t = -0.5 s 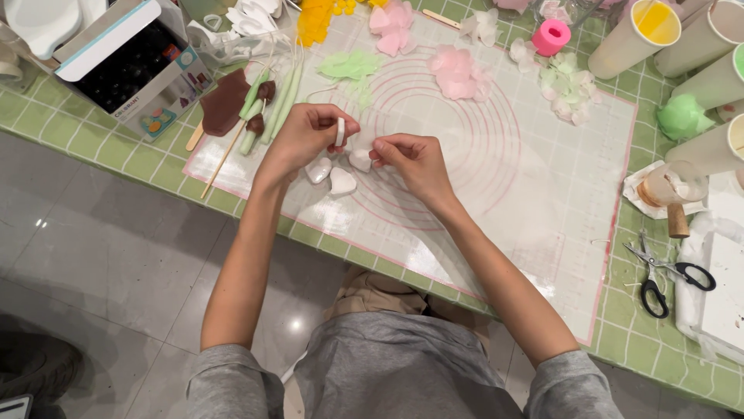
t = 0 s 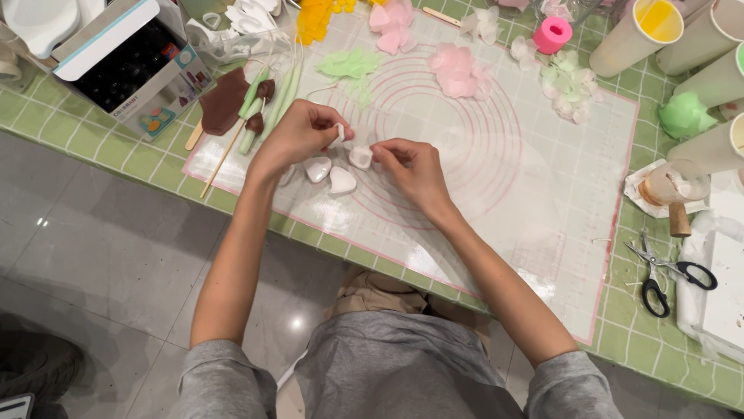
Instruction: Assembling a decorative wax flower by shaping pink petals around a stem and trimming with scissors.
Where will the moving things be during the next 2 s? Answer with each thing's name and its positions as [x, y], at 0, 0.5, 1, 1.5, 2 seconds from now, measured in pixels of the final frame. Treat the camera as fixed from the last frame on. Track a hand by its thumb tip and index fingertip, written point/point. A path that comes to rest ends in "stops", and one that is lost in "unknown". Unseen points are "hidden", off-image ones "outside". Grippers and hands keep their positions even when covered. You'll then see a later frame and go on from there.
white petal-shaped cutter ring: [338, 135] [351, 148] [357, 158] [357, 153] [369, 154]
small white petal mold: [360, 156] [360, 156] [360, 156] [370, 157] [433, 140]
left hand: [338, 132]/[348, 135] [350, 147]/[348, 147] [358, 154]/[351, 150] [353, 149]/[356, 145] [367, 151]/[370, 140]
right hand: [378, 149]/[372, 148] [375, 157]/[374, 145] [369, 157]/[372, 149] [371, 161]/[374, 148] [442, 141]/[437, 124]

